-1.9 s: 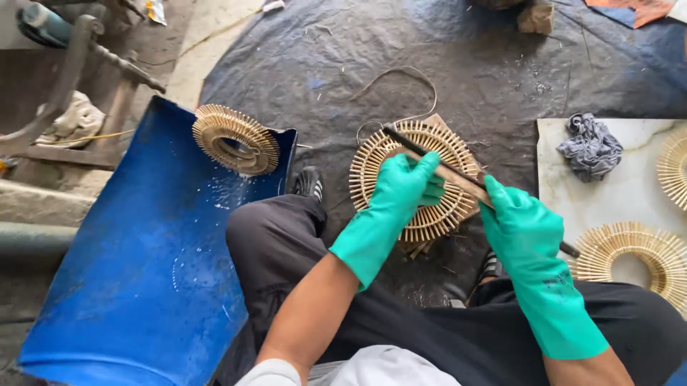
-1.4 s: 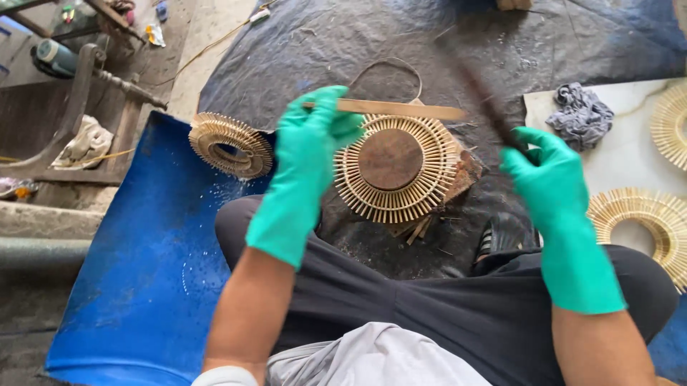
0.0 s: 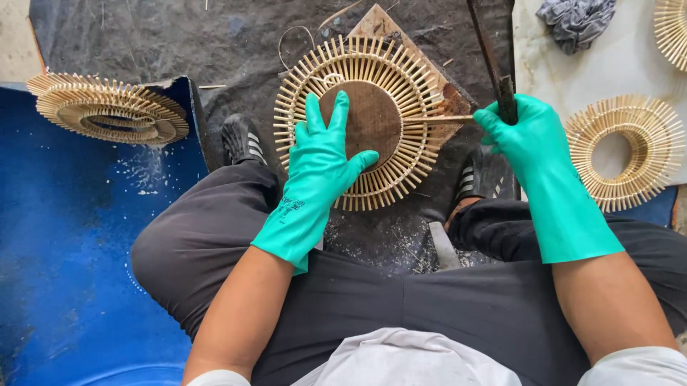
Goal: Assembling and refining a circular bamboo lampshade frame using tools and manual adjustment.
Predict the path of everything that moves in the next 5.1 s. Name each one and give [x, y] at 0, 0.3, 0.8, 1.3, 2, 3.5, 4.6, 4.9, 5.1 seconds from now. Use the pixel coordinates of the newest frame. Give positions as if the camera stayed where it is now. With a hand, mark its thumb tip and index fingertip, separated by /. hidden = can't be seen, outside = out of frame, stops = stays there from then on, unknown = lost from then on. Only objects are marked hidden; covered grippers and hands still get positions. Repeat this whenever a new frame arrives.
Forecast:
spoked bamboo ring frame with wooden center disc: [357, 123] [355, 124] [355, 122] [352, 120] [352, 119] [348, 118] [349, 110] [351, 107] [357, 107]
flat bamboo stick: [442, 119] [445, 115] [437, 118] [438, 109] [441, 108] [393, 172] [440, 125] [405, 144] [448, 118]
long dark metal blade tool: [498, 77] [511, 78] [491, 82] [500, 78] [504, 76] [517, 163] [536, 116] [535, 130] [549, 111]
left hand: [373, 157]/[338, 91] [366, 164]/[344, 95] [375, 158]/[342, 94] [375, 154]/[338, 93] [375, 153]/[339, 87] [345, 159]/[357, 110] [371, 153]/[353, 89] [367, 153]/[356, 91] [364, 161]/[365, 103]
right hand: [478, 115]/[486, 117] [483, 112]/[492, 116] [472, 110]/[482, 114] [476, 102]/[483, 109] [479, 101]/[487, 108] [445, 149]/[440, 140] [477, 110]/[475, 108] [459, 127]/[458, 115] [480, 114]/[479, 109]

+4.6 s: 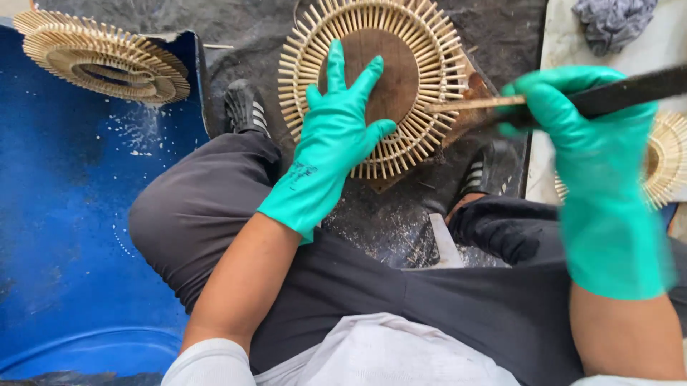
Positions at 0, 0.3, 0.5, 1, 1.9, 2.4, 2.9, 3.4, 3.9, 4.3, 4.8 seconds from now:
spoked bamboo ring frame with wooden center disc: [371, 80] [374, 78] [381, 78] [378, 81] [386, 81] [388, 82] [391, 86] [392, 89] [395, 92] [395, 91] [392, 85]
flat bamboo stick: [477, 104] [436, 122] [486, 98] [469, 94] [495, 79] [478, 93] [482, 90] [508, 132] [484, 184] [462, 207] [444, 211]
long dark metal blade tool: [590, 102] [589, 117] [603, 98] [563, 82] [622, 77] [575, 75] [576, 73] [581, 114] [522, 206] [485, 243] [472, 241]
left hand: [390, 130]/[380, 57] [386, 130]/[383, 59] [381, 138]/[390, 74] [388, 132]/[388, 66] [376, 131]/[401, 86] [394, 136]/[390, 65] [394, 137]/[402, 65] [387, 146]/[405, 77] [389, 145]/[407, 74] [403, 139]/[408, 68] [395, 135]/[398, 62]
right hand: [523, 91]/[519, 89] [500, 108]/[501, 94] [522, 96]/[522, 90] [511, 94]/[517, 101] [559, 74]/[557, 71] [523, 90]/[528, 94] [529, 83]/[534, 86] [563, 114]/[566, 87] [511, 179]/[486, 170] [483, 210]/[463, 198] [467, 214]/[446, 203]

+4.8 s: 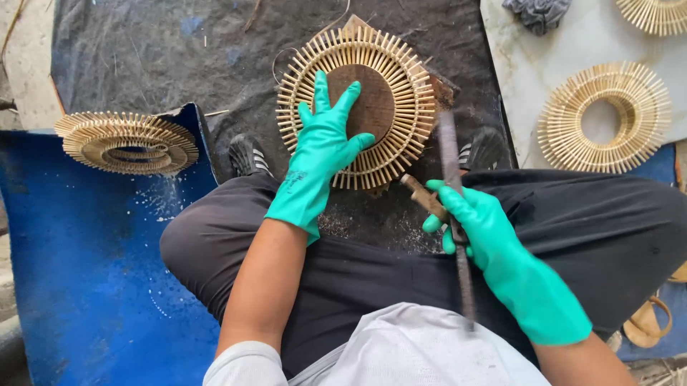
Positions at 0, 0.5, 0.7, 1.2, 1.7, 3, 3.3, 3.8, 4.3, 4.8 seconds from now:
spoked bamboo ring frame with wooden center disc: [355, 107] [356, 114] [356, 117] [360, 121] [357, 119] [355, 117] [356, 117] [356, 128] [350, 123] [347, 121]
flat bamboo stick: [425, 197] [424, 209] [422, 206] [451, 97] [430, 99] [420, 212] [424, 227] [446, 98] [424, 117] [420, 103]
long dark metal blade tool: [457, 218] [457, 222] [455, 217] [536, 73] [496, 76] [449, 253] [458, 253] [527, 69] [487, 84] [482, 74]
left hand: [370, 147]/[355, 89] [372, 151]/[353, 96] [370, 159]/[358, 102] [373, 151]/[346, 98] [376, 154]/[345, 97] [378, 141]/[327, 102] [376, 142]/[326, 99] [375, 148]/[331, 100] [370, 156]/[342, 95] [368, 153]/[342, 92]
right hand: [443, 194]/[427, 192] [446, 190]/[429, 187] [445, 184]/[429, 182] [494, 91]/[508, 90] [463, 91]/[481, 85] [438, 210]/[425, 197] [441, 212]/[431, 198] [487, 87]/[509, 71] [455, 103]/[473, 95] [452, 91]/[465, 90]

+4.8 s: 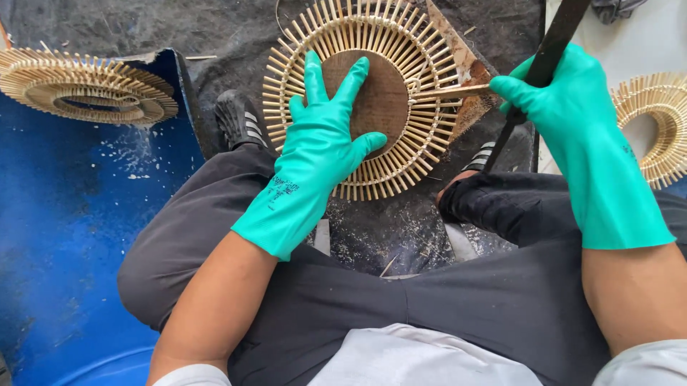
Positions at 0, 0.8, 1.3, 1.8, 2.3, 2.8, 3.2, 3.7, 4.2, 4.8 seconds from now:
spoked bamboo ring frame with wooden center disc: [361, 102] [362, 103] [361, 104] [361, 99] [368, 96] [369, 97] [368, 99] [365, 103] [373, 93] [377, 97]
flat bamboo stick: [454, 91] [452, 94] [465, 89] [450, 98] [462, 83] [489, 157] [425, 196] [430, 182] [466, 106] [474, 103]
long dark metal blade tool: [542, 70] [534, 78] [556, 76] [533, 81] [553, 66] [622, 187] [560, 224] [564, 201] [551, 97] [560, 101]
left hand: [380, 145]/[361, 63] [374, 148]/[368, 67] [377, 144]/[360, 62] [376, 143]/[363, 59] [380, 143]/[370, 56] [381, 141]/[381, 61] [378, 147]/[385, 66] [367, 149]/[386, 75] [380, 149]/[391, 64] [383, 151]/[387, 72]
right hand: [499, 84]/[514, 85] [493, 85]/[516, 79] [512, 78]/[528, 80] [495, 91]/[516, 86] [512, 78]/[536, 71] [557, 159]/[556, 138] [489, 195]/[487, 172] [494, 176]/[494, 160] [510, 108]/[521, 107] [525, 106]/[529, 106]

